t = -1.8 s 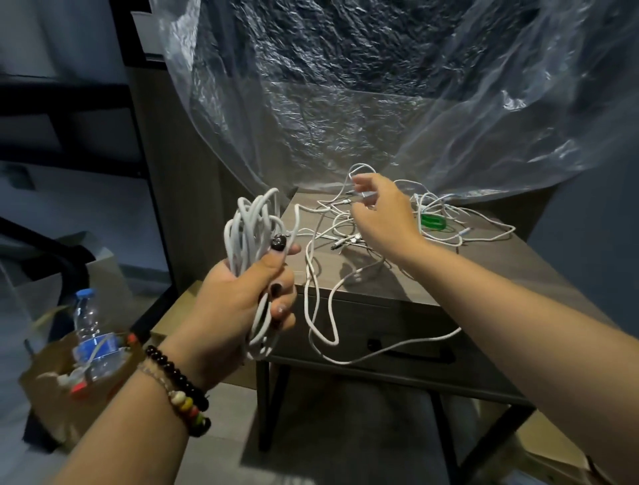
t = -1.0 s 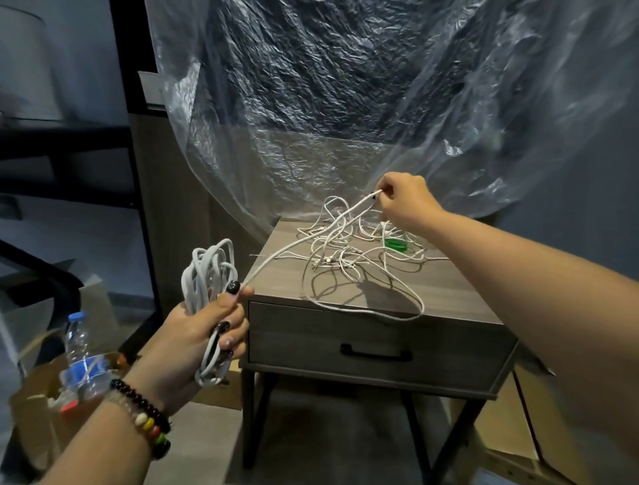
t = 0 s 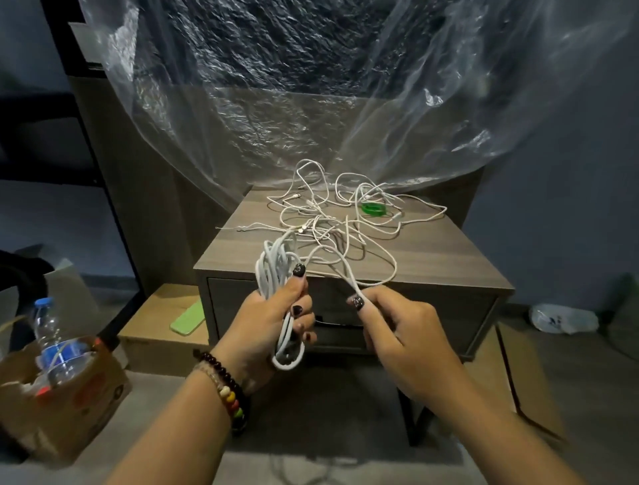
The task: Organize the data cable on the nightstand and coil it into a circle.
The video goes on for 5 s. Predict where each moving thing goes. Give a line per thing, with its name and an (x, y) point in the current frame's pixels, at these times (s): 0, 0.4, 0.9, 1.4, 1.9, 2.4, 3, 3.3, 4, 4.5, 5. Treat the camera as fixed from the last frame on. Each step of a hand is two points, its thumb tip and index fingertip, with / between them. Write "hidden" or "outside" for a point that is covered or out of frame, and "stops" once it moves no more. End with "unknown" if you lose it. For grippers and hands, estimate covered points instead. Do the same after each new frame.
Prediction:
long thick white data cable: (280, 290) (294, 313) (258, 300) (233, 297) (211, 291) (213, 271) (249, 259) (244, 256) (212, 269) (240, 260) (269, 285)
left hand: (306, 275)/(311, 287) (326, 303)/(346, 300) (284, 277)/(302, 294) (258, 271)/(260, 284) (246, 276)/(249, 284) (253, 265)/(251, 266) (287, 254)/(290, 252) (279, 250)/(277, 252) (244, 261)/(245, 266) (272, 256)/(274, 260) (303, 279)/(312, 286)
right hand: (359, 303)/(349, 313) (359, 325)/(341, 312) (338, 346)/(330, 352) (329, 363)/(311, 345) (288, 260)/(303, 270) (262, 228)/(280, 246) (289, 195)/(308, 209) (342, 142)/(350, 157) (432, 70)/(419, 82) (338, 184)/(323, 131) (328, 317)/(319, 312)

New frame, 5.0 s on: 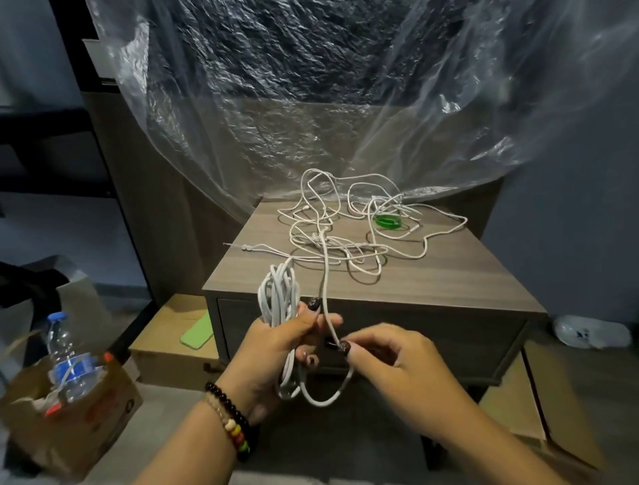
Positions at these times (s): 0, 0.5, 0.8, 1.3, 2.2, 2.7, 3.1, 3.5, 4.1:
long thick white data cable: (282, 315) (298, 337) (320, 355) (348, 388) (322, 378) (321, 387) (325, 393) (324, 397) (329, 384)
left hand: (318, 310)/(328, 316) (331, 325)/(330, 342) (360, 357)/(350, 361) (384, 428)/(365, 406) (344, 389)/(347, 380) (353, 393)/(358, 382) (357, 397)/(360, 384) (357, 388)/(361, 387) (366, 382)/(367, 376)
right hand: (345, 351)/(335, 345) (390, 345)/(383, 342) (404, 334)/(398, 328) (400, 324)/(399, 312) (314, 465)/(331, 318) (318, 462)/(329, 320) (311, 463)/(329, 328) outside/(331, 328) (322, 463)/(339, 327)

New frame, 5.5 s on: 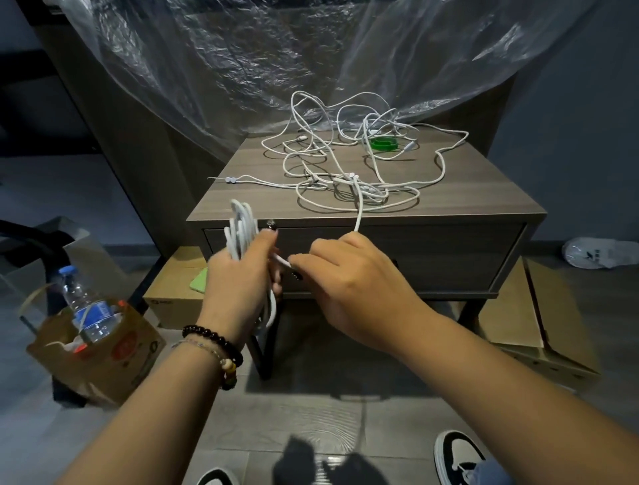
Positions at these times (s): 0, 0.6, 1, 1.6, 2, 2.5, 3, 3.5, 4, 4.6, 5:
long thick white data cable: (250, 255) (212, 253) (225, 256) (277, 260) (284, 236) (265, 256) (296, 293) (334, 305) (334, 308) (337, 270) (297, 211)
short thin white cord: hidden hidden hidden (358, 253) (336, 306) (347, 396) (347, 396) (345, 388) (346, 410) (349, 380) (391, 258)
left hand: (272, 226)/(280, 248) (209, 212)/(223, 231) (261, 230)/(248, 241) (310, 242)/(312, 247) (312, 234)/(309, 232) (293, 249)/(290, 250) (297, 309)/(289, 286) (312, 300)/(319, 292) (319, 313)/(323, 294) (330, 286)/(323, 263) (322, 217)/(319, 211)
right hand: (315, 271)/(303, 266) (318, 276)/(299, 248) (371, 237)/(404, 216) (385, 215)/(374, 215) (383, 200)/(378, 180) (358, 274)/(356, 234) (366, 406)/(366, 397) (360, 397)/(362, 379) (374, 437)/(366, 430) (355, 377)/(369, 386) (400, 246)/(419, 266)

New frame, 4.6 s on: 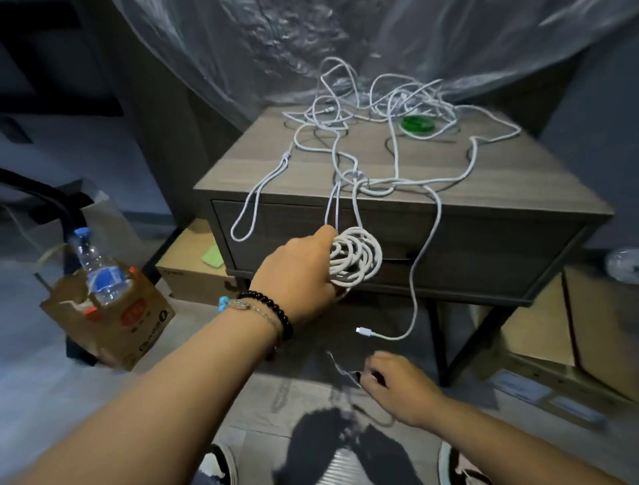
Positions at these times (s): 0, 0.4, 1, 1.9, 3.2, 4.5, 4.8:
long thick white data cable: (352, 257) (312, 185) (292, 163) (356, 194) (373, 184) (224, 162) (238, 156)
short thin white cord: (354, 379) (425, 249) (372, 122) hidden (403, 271) stops
left hand: (343, 274)/(338, 248) (342, 194)/(339, 187) (324, 161)/(323, 159) (395, 177)/(402, 185) (433, 176)/(418, 176) (252, 132)/(243, 111) (272, 139)/(269, 109)
right hand: (361, 374)/(375, 385) (432, 235)/(454, 262) (360, 93)/(363, 109) (424, 177)/(423, 175) (431, 233)/(443, 225) (445, 107)/(444, 90) (407, 159)/(399, 164)

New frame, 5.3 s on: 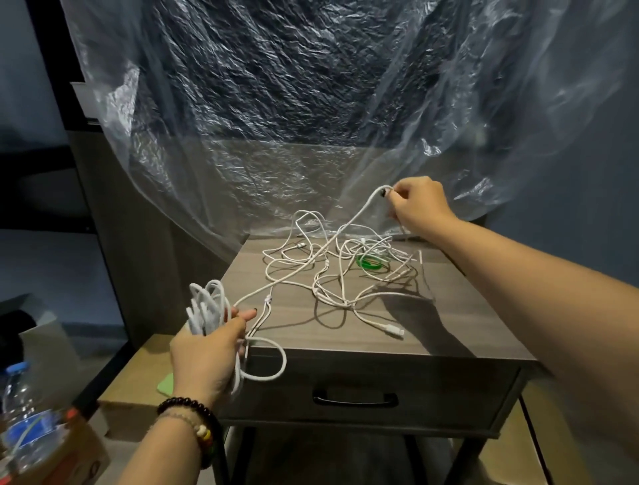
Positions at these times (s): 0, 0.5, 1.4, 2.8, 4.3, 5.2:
long thick white data cable: (215, 322) (245, 302) (286, 342) (294, 332) (258, 315) (255, 324)
short thin white cord: (386, 430) (386, 430) (386, 430) outside (367, 186) hidden
green plastic ring: (371, 262) (372, 279) (430, 262) stops
tangle of thin white cables: (334, 255) (328, 268) (333, 276) (333, 276) (327, 249) (335, 256)
left hand: (253, 318)/(243, 310) (284, 305)/(270, 277) (311, 356)/(308, 340) (325, 347)/(321, 338) (280, 302)/(287, 305) (285, 313)/(294, 308)
right hand: (387, 191)/(386, 206) (281, 201)/(279, 217) outside outside (374, 198)/(362, 201) (403, 238)/(399, 243)

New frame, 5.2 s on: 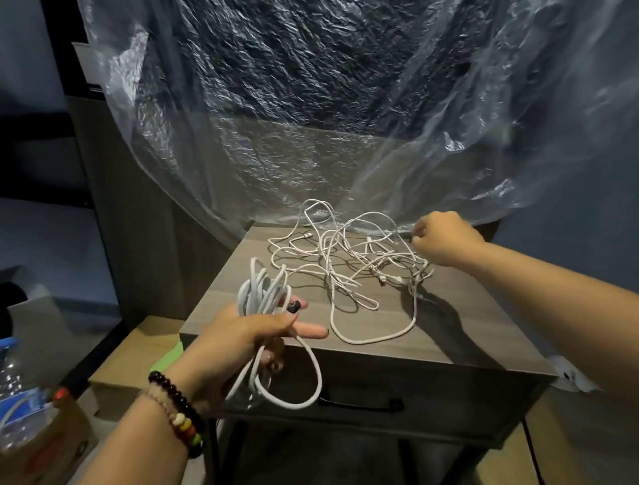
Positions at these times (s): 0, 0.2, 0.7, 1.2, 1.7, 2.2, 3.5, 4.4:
long thick white data cable: (263, 320) (272, 349) (230, 418) (178, 434) (252, 464) (247, 473) (240, 452) (226, 416)
left hand: (296, 310)/(305, 305) (321, 358)/(328, 336) (277, 384)/(292, 349) (194, 348)/(206, 374) (297, 433)/(310, 434) (304, 444)/(316, 452) (274, 398)/(275, 419) (249, 373)/(261, 382)
right hand: (421, 237)/(415, 242) (373, 276)/(342, 255) outside/(301, 471) outside (326, 468)/(326, 460) (346, 420)/(336, 413) (327, 426)/(304, 399) (302, 470)/(283, 445)

